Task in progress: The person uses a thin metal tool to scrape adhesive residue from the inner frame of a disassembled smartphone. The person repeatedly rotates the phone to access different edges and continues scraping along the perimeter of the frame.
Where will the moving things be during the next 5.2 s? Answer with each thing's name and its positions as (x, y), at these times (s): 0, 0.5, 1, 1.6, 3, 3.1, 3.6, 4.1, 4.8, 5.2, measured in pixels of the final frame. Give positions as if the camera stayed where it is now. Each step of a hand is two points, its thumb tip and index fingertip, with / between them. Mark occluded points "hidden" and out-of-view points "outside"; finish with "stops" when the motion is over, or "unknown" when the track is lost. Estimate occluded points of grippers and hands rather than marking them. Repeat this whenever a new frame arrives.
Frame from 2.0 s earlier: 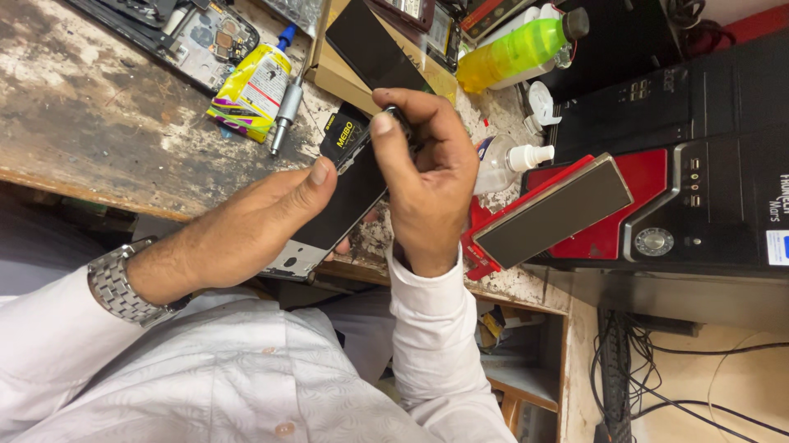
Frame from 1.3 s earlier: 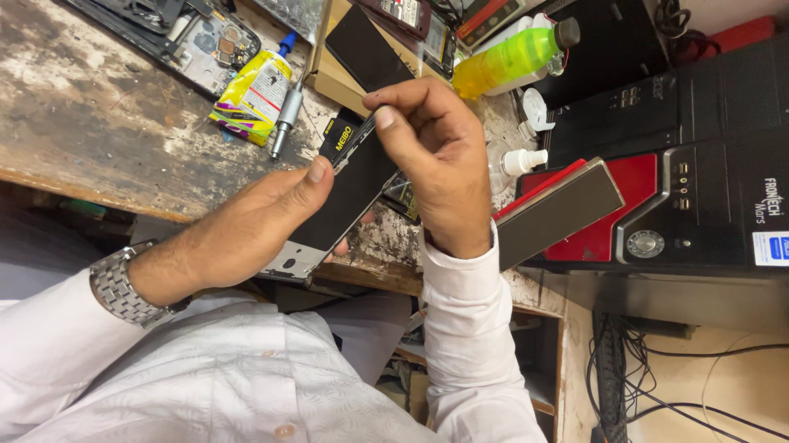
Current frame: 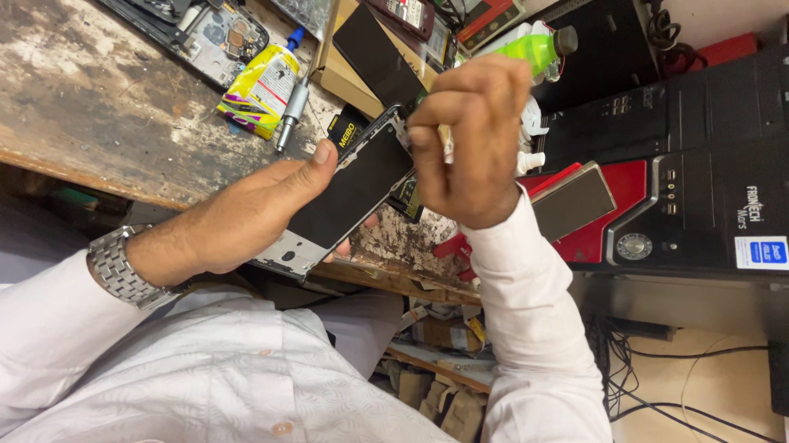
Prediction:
disassembled smartphone frame: (340, 197) (340, 199) (345, 203) (338, 202) (191, 244) (172, 255) (245, 281) stops
black metal tweezers: hidden hidden hidden hidden (370, 183) (362, 187) (432, 160) (375, 186) (358, 188) (365, 188)
left hand: (328, 143)/(366, 222) (325, 147)/(366, 219) (335, 159)/(368, 228) (319, 142)/(369, 198) (107, 212)/(227, 231) (77, 220)/(212, 242) (224, 223)/(291, 273) (235, 229)/(294, 267) stops
right hand: (410, 112)/(422, 106) (392, 126)/(389, 108) (407, 132)/(399, 117) (418, 123)/(424, 115) (347, 183)/(349, 174) (342, 182)/(347, 168) (429, 156)/(437, 142) (374, 194)/(383, 176) (358, 190)/(369, 173) (361, 189)/(373, 175)

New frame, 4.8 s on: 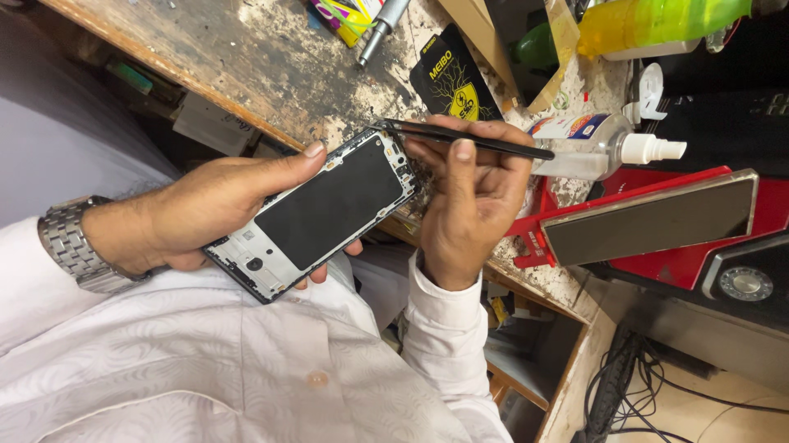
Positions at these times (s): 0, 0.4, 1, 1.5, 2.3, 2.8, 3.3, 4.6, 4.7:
disassembled smartphone frame: (311, 215) (309, 214) (310, 213) (313, 212) (313, 216) (315, 214) (315, 217) (284, 84) (296, 88)
black metal tweezers: (466, 139) (476, 142) (478, 142) (480, 150) (507, 147) (490, 152) (479, 142) (581, 207) (576, 215)
left hand: (309, 154)/(356, 211) (315, 150)/(358, 217) (314, 150)/(356, 215) (318, 147)/(353, 226) (316, 154)/(356, 225) (320, 152)/(358, 218) (324, 157)/(353, 237) (241, 31)/(289, 165) (263, 36)/(300, 170)
right hand: (469, 143)/(487, 124) (473, 143)/(492, 129) (474, 144)/(490, 132) (475, 149)/(493, 139) (516, 160)/(533, 143) (472, 146)/(494, 136) (464, 138)/(486, 129) (577, 210)/(588, 200) (575, 217)/(586, 206)

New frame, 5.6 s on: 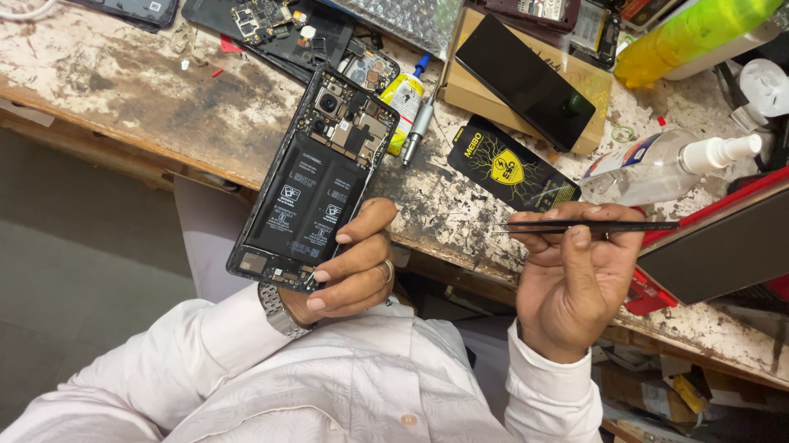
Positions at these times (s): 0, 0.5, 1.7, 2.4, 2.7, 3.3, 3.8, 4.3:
disassembled smartphone frame: (313, 182) (341, 200) (339, 200) (341, 201) (352, 207) (368, 223) stops
black metal tweezers: (590, 226) (584, 227) (578, 216) (571, 218) (552, 227) (442, 232) (448, 221) hidden
left hand: (340, 206)/(337, 233) (282, 177)/(411, 201) (291, 159)/(412, 193) (298, 156)/(412, 191) (314, 171)/(423, 203) (338, 192)/(420, 218) (336, 194)/(418, 221) (340, 187)/(413, 209)
right hand: (579, 228)/(596, 217) (573, 232)/(590, 218) (589, 218)/(576, 200) (579, 219)/(571, 199) (527, 221)/(519, 210) (439, 221)/(419, 173) (442, 208)/(422, 164) (445, 206)/(427, 160)

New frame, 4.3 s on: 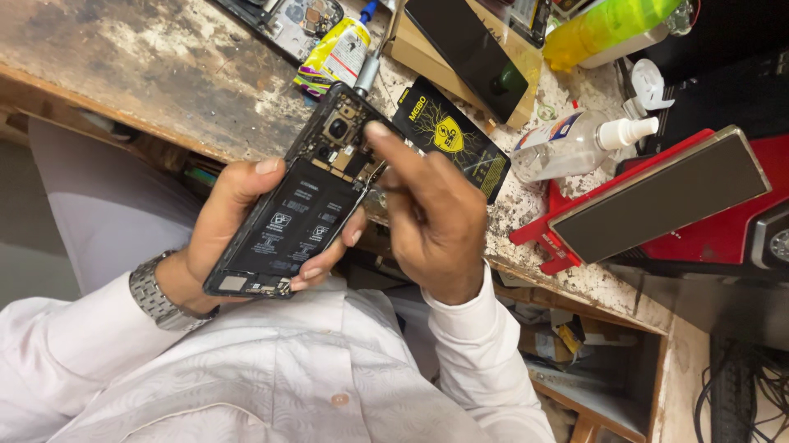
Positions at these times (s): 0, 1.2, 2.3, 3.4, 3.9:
disassembled smartphone frame: (304, 199) (273, 178) (287, 188) (343, 191) (354, 183)
black metal tweezers: hidden (461, 308) (434, 258) (478, 276) (434, 261)
left hand: (278, 154)/(363, 184) (226, 109)/(362, 133) (221, 110)/(405, 151) (342, 159)/(363, 144) (355, 183)/(361, 135)
right hand: (399, 182)/(386, 129) (448, 286)/(452, 268) (393, 217)/(420, 220) (461, 260)/(468, 237) (385, 252)/(427, 224)

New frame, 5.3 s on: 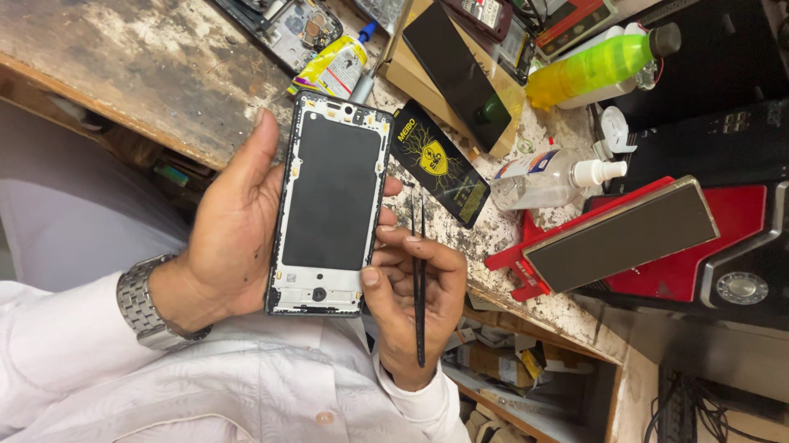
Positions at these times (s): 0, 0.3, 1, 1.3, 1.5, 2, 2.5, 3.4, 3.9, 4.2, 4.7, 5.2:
disassembled smartphone frame: (330, 207) (330, 207) (333, 218) (339, 231) (336, 231) (337, 230) (332, 234) (331, 245) (307, 261) (282, 263) stops
black metal tweezers: (419, 281) (419, 282) (439, 284) (436, 253) (424, 227) (455, 231) (432, 233) (437, 220) (450, 223) (430, 203) (422, 186) (422, 188)
left hand: (261, 116)/(379, 148) (263, 117)/(375, 145) (283, 139)/(374, 163) (296, 157)/(380, 179) (296, 161)/(366, 170) (299, 147)/(386, 180) (298, 152)/(382, 175) (315, 167)/(388, 206) (315, 177)/(374, 224) (304, 179)/(355, 235) stops
right hand: (369, 271)/(412, 246) (370, 272)/(411, 245) (413, 255)/(435, 242) (423, 211)/(432, 189) (416, 208)/(411, 188) (441, 214)/(447, 199) (418, 207)/(423, 187) (401, 198)/(411, 194) (414, 205)/(423, 203) (400, 200)/(406, 192) (393, 185)/(392, 178) (389, 187)/(394, 180)

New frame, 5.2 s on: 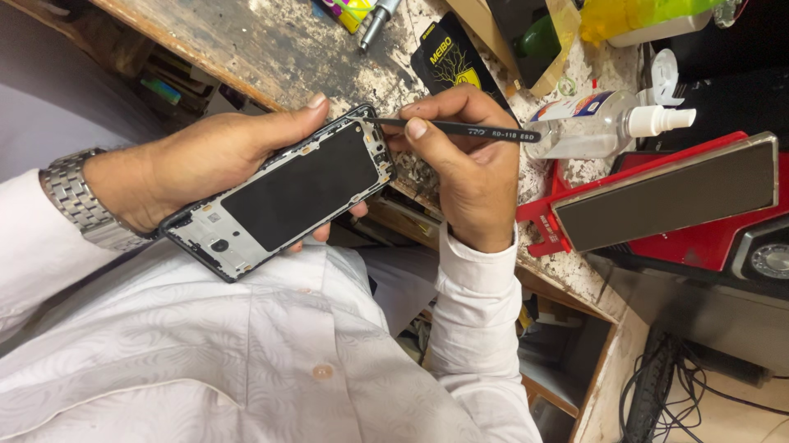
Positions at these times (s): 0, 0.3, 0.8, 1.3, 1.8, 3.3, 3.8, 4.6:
black metal tweezers: (456, 128) (463, 128) (462, 127) (461, 131) (463, 133) (445, 157) (442, 157) (389, 189)
left hand: (317, 102)/(368, 172) (321, 99)/(367, 175) (318, 95)/(365, 175) (320, 98)/(366, 174) (323, 99)/(365, 174) (314, 105)/(363, 184) (310, 96)/(367, 176) (293, 68)/(359, 191)
right hand: (416, 122)/(423, 114) (424, 121)/(428, 112) (422, 120)/(429, 112) (423, 122)/(429, 114) (423, 124)/(429, 115) (397, 148)/(407, 148) (383, 150)/(390, 150) (341, 185)/(348, 186)

